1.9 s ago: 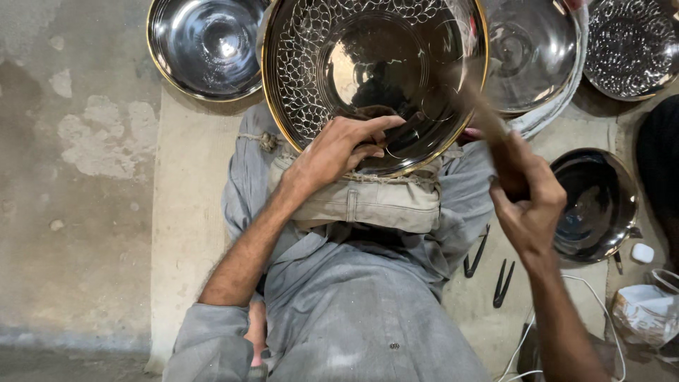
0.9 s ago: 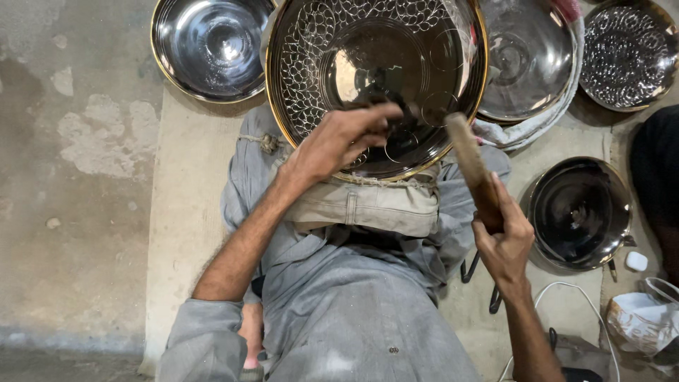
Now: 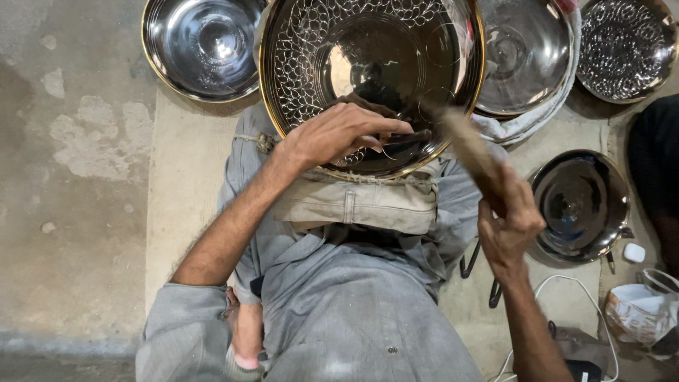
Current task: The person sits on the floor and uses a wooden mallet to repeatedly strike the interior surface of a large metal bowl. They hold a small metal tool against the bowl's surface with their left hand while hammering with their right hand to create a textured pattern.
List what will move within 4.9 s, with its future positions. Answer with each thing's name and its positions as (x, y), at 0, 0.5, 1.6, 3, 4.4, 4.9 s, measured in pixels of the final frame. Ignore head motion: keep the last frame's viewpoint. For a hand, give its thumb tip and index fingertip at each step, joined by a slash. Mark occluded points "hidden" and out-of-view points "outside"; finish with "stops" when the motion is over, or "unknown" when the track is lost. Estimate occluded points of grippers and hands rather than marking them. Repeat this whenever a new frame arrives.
wooden mallet: (480, 164) (486, 128) (438, 47) (461, 65) (460, 91) (471, 118)
small metal punch: (408, 138) (394, 123) (346, 111) (353, 110) (374, 118) (383, 119)
left hand: (383, 149)/(415, 130) (370, 140)/(401, 104) (362, 134)/(342, 103) (369, 129)/(346, 95) (370, 138)/(375, 98) (379, 144)/(383, 103)
right hand: (489, 196)/(507, 164) (499, 164)/(514, 121) (476, 70)/(454, 14) (495, 76)/(455, 42) (495, 127)/(479, 98) (507, 157)/(490, 110)

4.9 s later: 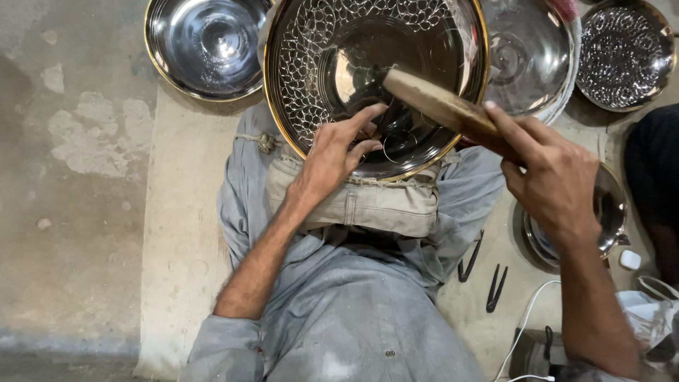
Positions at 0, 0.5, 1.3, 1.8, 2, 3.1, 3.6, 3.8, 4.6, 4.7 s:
wooden mallet: (472, 122) (489, 135) (471, 173) (514, 167) (506, 177) (502, 95) (485, 56) (440, 49) (437, 55) (455, 78)
small metal punch: (384, 121) (393, 117) (406, 129) (409, 137) (409, 135) (382, 108) (356, 107) (341, 114) stops
left hand: (380, 146)/(384, 105) (382, 142)/(397, 102) (386, 147)/(416, 116) (383, 146)/(418, 124) (385, 146)/(417, 125) (369, 132)/(381, 96) (363, 130)/(349, 94) (360, 132)/(333, 101) (362, 130)/(340, 108) (360, 129)/(338, 107)
right hand: (507, 162)/(490, 115) (484, 184)/(514, 133) (479, 212)/(495, 165) (484, 197)/(524, 160) (484, 196)/(510, 158) (499, 136)/(516, 82) (496, 84)/(490, 24) (484, 65)/(457, 34) (483, 71)/(447, 34) (500, 79)/(455, 58)

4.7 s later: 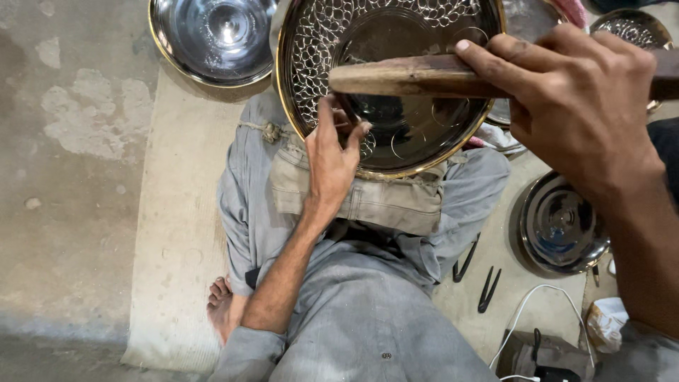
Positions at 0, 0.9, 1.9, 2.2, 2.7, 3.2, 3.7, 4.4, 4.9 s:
wooden mallet: (467, 76) (430, 53) (467, 77) (469, 70) (467, 67) (469, 73) (497, 113) (477, 187) (475, 195)
small metal punch: (347, 111) (339, 111) (350, 110) (355, 105) (364, 103) (367, 100) (371, 93) (410, 139) (410, 146)
left hand: (365, 124)/(345, 100) (365, 120)/(339, 104) (366, 124)/(344, 93) (369, 125)/(350, 91) (369, 126)/(358, 90) (371, 125)/(362, 88) (370, 113)/(373, 78) (385, 143)/(420, 129) (391, 137)/(419, 134)
right hand: (511, 80)/(469, 57) (463, 67)/(430, 18) (497, 73)/(456, 50) (497, 69)/(461, 48) (503, 87)/(483, 44) (511, 105)/(499, 54) (503, 161)/(525, 128) (460, 213)/(483, 195) (460, 211)/(480, 195)

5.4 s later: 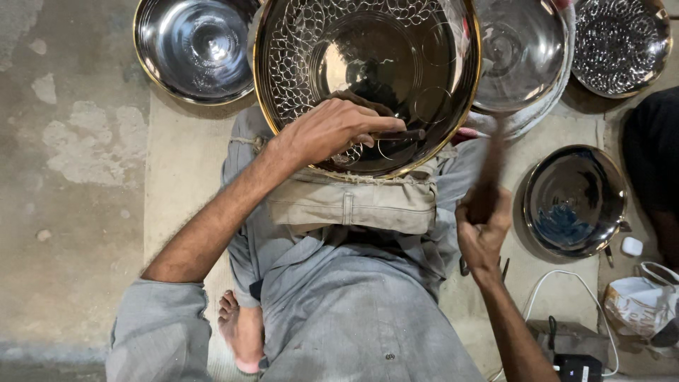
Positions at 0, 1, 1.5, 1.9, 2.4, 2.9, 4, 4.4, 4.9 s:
wooden mallet: (488, 180) (487, 182) (465, 164) (493, 167) (490, 176) (493, 138) (474, 172) (471, 189) (480, 171)
small metal punch: (403, 135) (399, 132) (389, 121) (396, 130) (396, 126) (383, 113) (399, 135) (399, 135) (358, 98)
left hand: (374, 142)/(406, 123) (367, 139)/(398, 119) (369, 141)/(394, 106) (371, 147)/(400, 120) (370, 146)/(396, 114) (369, 138)/(383, 101) (373, 147)/(403, 128) (372, 146)/(402, 123) (357, 130)/(359, 87)
right hand: (468, 203)/(486, 181) (473, 198)/(492, 175) (462, 200)/(479, 171) (463, 200)/(488, 172) (469, 196)/(491, 170) (474, 174)/(502, 133) (468, 210)/(490, 177) (459, 214)/(470, 180) (468, 210)/(487, 178)

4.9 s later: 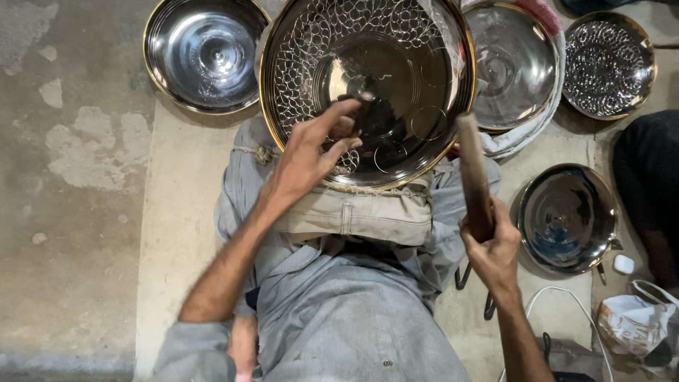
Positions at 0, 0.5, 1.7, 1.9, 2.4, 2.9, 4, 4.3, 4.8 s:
wooden mallet: (475, 186) (490, 139) (484, 114) (476, 131) (488, 125) (485, 99) (457, 87) (476, 89) (481, 87)
small metal punch: (359, 112) (369, 124) (386, 130) (388, 133) (391, 135) (378, 130) (342, 161) (348, 135) (355, 132)
left hand: (357, 143)/(360, 102) (374, 157)/(365, 114) (377, 158)/(382, 119) (377, 159)/(386, 120) (378, 162)/(388, 124) (374, 161)/(375, 122) (360, 160)/(339, 129) (363, 156)/(341, 122) (364, 153)/(349, 119)
right hand: (464, 223)/(483, 193) (475, 195)/(500, 149) (501, 164)/(507, 104) (504, 171)/(501, 119) (501, 170)/(508, 114) (495, 143)/(503, 92) (470, 93)/(432, 69) (490, 90)/(444, 70) (498, 100)/(456, 69)

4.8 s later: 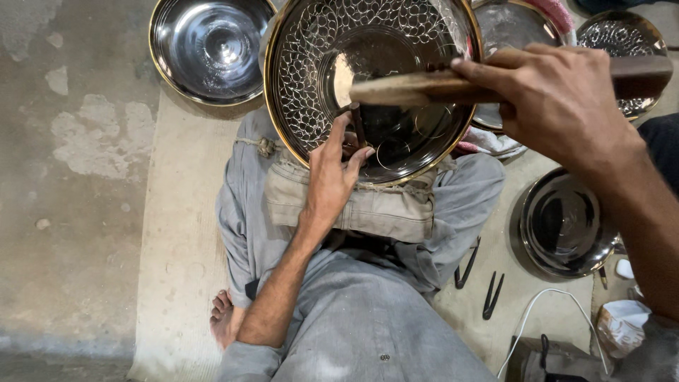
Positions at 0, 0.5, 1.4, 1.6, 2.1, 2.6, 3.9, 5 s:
wooden mallet: (488, 85) (465, 66) (475, 69) (479, 80) (484, 96) (486, 130) (504, 180) (482, 227)
small metal punch: (359, 127) (355, 127) (352, 143) (352, 146) (371, 127) (390, 136) (373, 129) (396, 173)
left hand: (367, 148)/(354, 113) (367, 148)/(351, 115) (369, 149)/(354, 117) (369, 150)/(353, 116) (377, 153)/(367, 119) (386, 161)/(388, 121) (371, 157)/(376, 116) (370, 179)/(402, 163)
right hand: (505, 98)/(463, 65) (481, 87)/(438, 61) (487, 75)/(445, 51) (481, 81)/(441, 61) (511, 119)/(476, 82) (507, 160)/(492, 112) (468, 230)/(502, 183) (447, 241)/(460, 229)

